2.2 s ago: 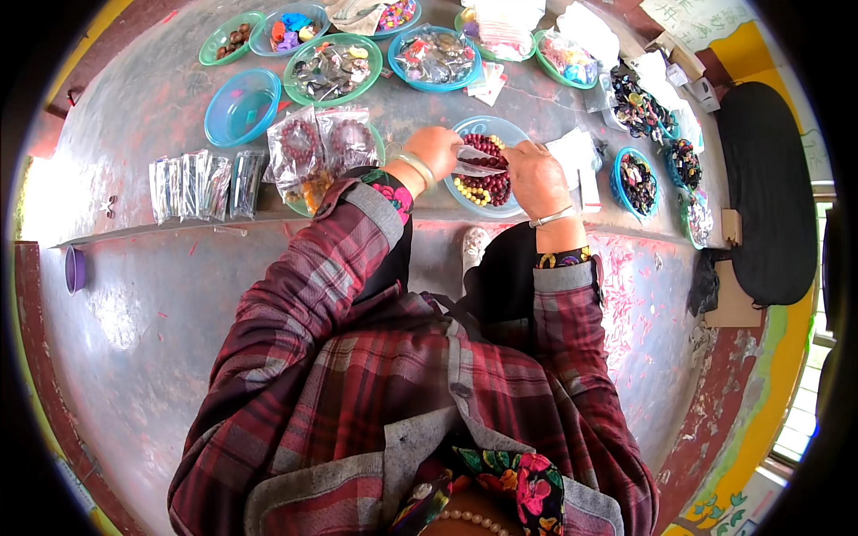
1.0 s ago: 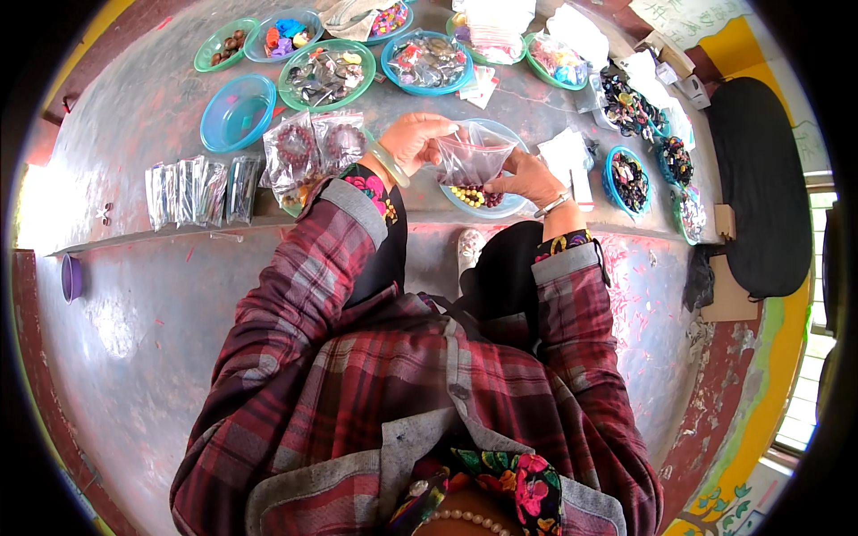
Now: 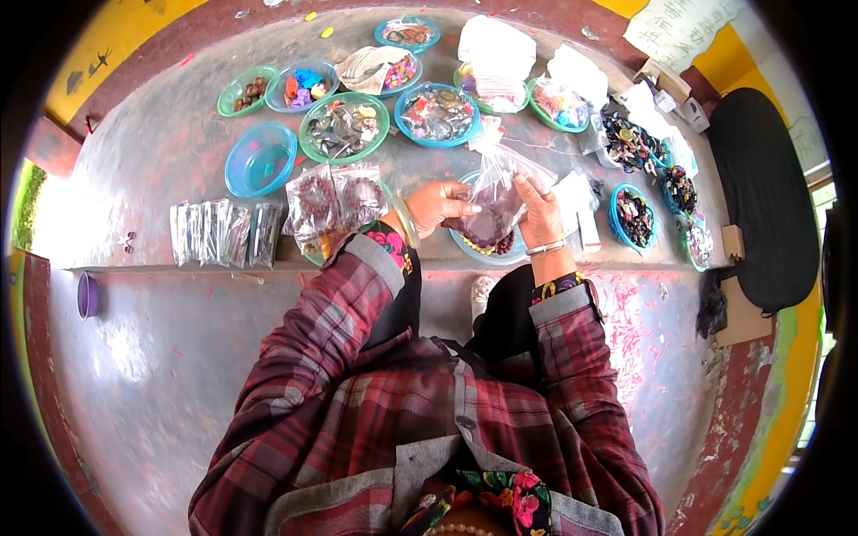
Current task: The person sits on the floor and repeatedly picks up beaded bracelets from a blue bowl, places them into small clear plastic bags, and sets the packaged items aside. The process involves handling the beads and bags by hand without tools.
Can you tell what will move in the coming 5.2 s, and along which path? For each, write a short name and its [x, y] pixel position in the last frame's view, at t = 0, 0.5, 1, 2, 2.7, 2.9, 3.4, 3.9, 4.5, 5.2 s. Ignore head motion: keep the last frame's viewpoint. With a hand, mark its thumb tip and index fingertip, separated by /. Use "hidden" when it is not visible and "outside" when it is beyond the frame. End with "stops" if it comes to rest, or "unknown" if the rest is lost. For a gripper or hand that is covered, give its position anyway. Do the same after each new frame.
clear zip bag with a dark red bracelet inside: [499, 192] [491, 185] [490, 208] [486, 208] [476, 183] [468, 170] [467, 174] [481, 193] [492, 213] [496, 225]
dark red beaded bracelet: hidden hidden hidden hidden hidden hidden hidden [499, 223] [586, 161] [548, 182]
left hand: [474, 206]/[484, 196] [472, 204]/[482, 190] [467, 218]/[474, 209] [471, 228]/[475, 221] [466, 199]/[476, 190] [458, 186]/[470, 178] [457, 188]/[465, 180] [461, 204]/[468, 196] [474, 221]/[487, 220] [475, 229]/[488, 229]
right hand: [519, 180]/[515, 171] [546, 179]/[552, 155] [517, 200]/[520, 192] [500, 203]/[498, 188] [579, 172]/[588, 145] [556, 201]/[554, 195] [500, 227]/[509, 231] [507, 217]/[512, 216] [614, 160]/[615, 146] [578, 176]/[578, 155]

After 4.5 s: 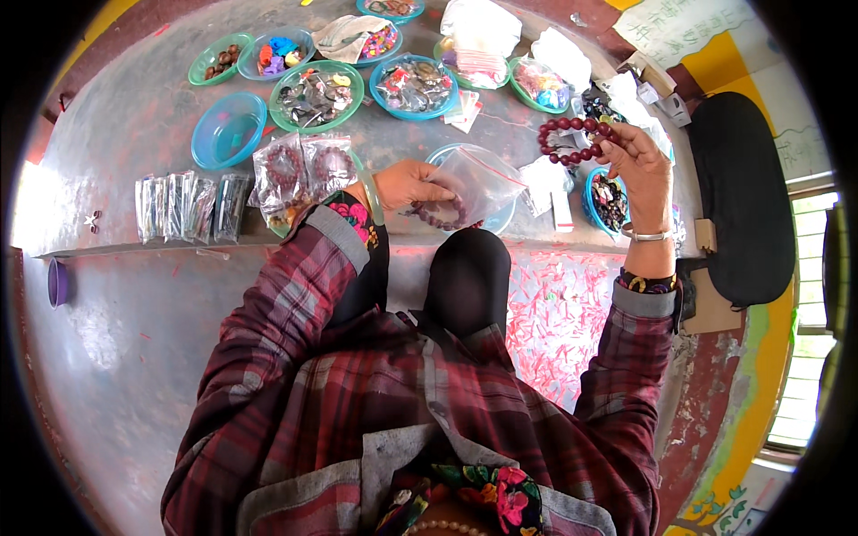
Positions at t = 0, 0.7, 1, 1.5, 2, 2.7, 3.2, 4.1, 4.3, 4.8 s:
clear zip bag with a dark red bracelet inside: [469, 188] [473, 199] [472, 199] [470, 198] [448, 191] [461, 181] [409, 162] [307, 170] stops
dark red beaded bracelet: [572, 141] [534, 159] [527, 163] [493, 190] [453, 182] [469, 171] [410, 148] [307, 158] [310, 154] [302, 160]
left hand: [450, 195]/[463, 194] [451, 203]/[464, 204] [449, 201]/[463, 202] [452, 203]/[471, 201] [447, 189]/[465, 178] [445, 185]/[462, 174] [393, 163]/[411, 146] [292, 166]/[300, 158] [292, 161]/[300, 151] [288, 140]/[293, 128]
right hand: [602, 142]/[603, 129] [566, 155]/[567, 134] [561, 159]/[561, 137] [522, 178]/[518, 166] [530, 139]/[524, 116] [512, 160]/[495, 148] [496, 143]/[476, 136] [447, 169]/[432, 173] [446, 171]/[431, 174] [442, 173]/[427, 177]

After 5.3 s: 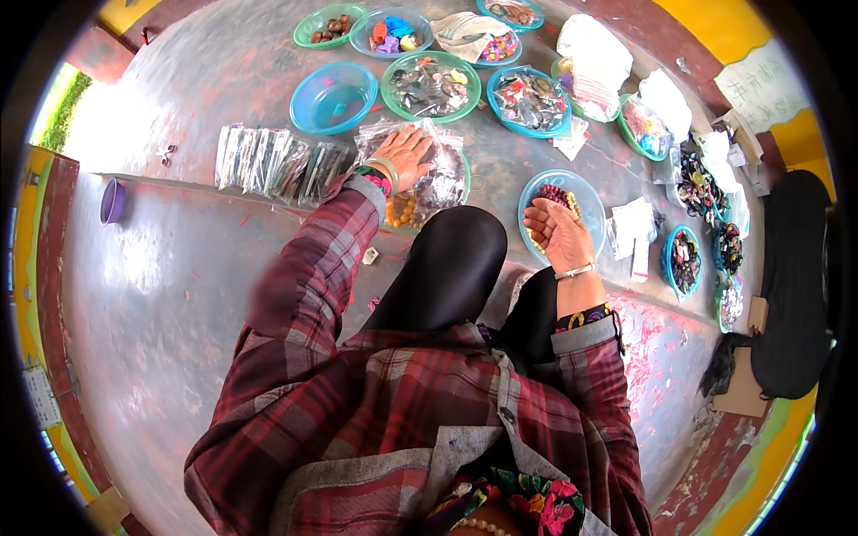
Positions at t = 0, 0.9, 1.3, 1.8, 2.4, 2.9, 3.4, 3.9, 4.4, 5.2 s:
small empty clear zip bag: hidden hidden hidden hidden [633, 225] [633, 225] [634, 223] [644, 210] [587, 178] [548, 190]
left hand: [427, 164]/[428, 137] [569, 302]/[543, 295] [546, 294]/[544, 284] [548, 292]/[542, 285] [547, 289]/[542, 285] [548, 289]/[543, 285] [535, 287]/[530, 283] [538, 280]/[528, 279] [542, 198]/[547, 198] [535, 197]/[537, 199]
right hand: [553, 203]/[539, 203] [651, 232]/[638, 248] [618, 305]/[613, 306] [615, 246]/[624, 244] [618, 239]/[622, 243] [615, 243]/[617, 246] [630, 230]/[628, 232] [651, 222]/[650, 222] [590, 197]/[585, 198] [563, 204]/[563, 213]

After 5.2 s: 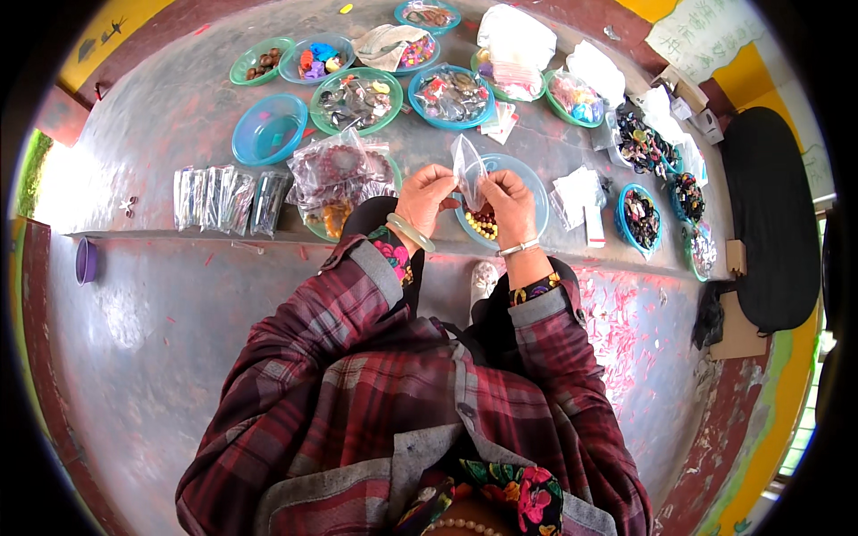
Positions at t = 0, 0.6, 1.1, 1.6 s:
small empty clear zip bag: [468, 170] [433, 186] [476, 186] [463, 159]
left hand: [453, 178]/[456, 179] [425, 181]/[420, 152] [454, 189]/[461, 179] [445, 149]/[440, 149]
right hand: [482, 179]/[485, 188] [467, 201]/[471, 204] [496, 174]/[503, 176] [504, 211]/[502, 210]

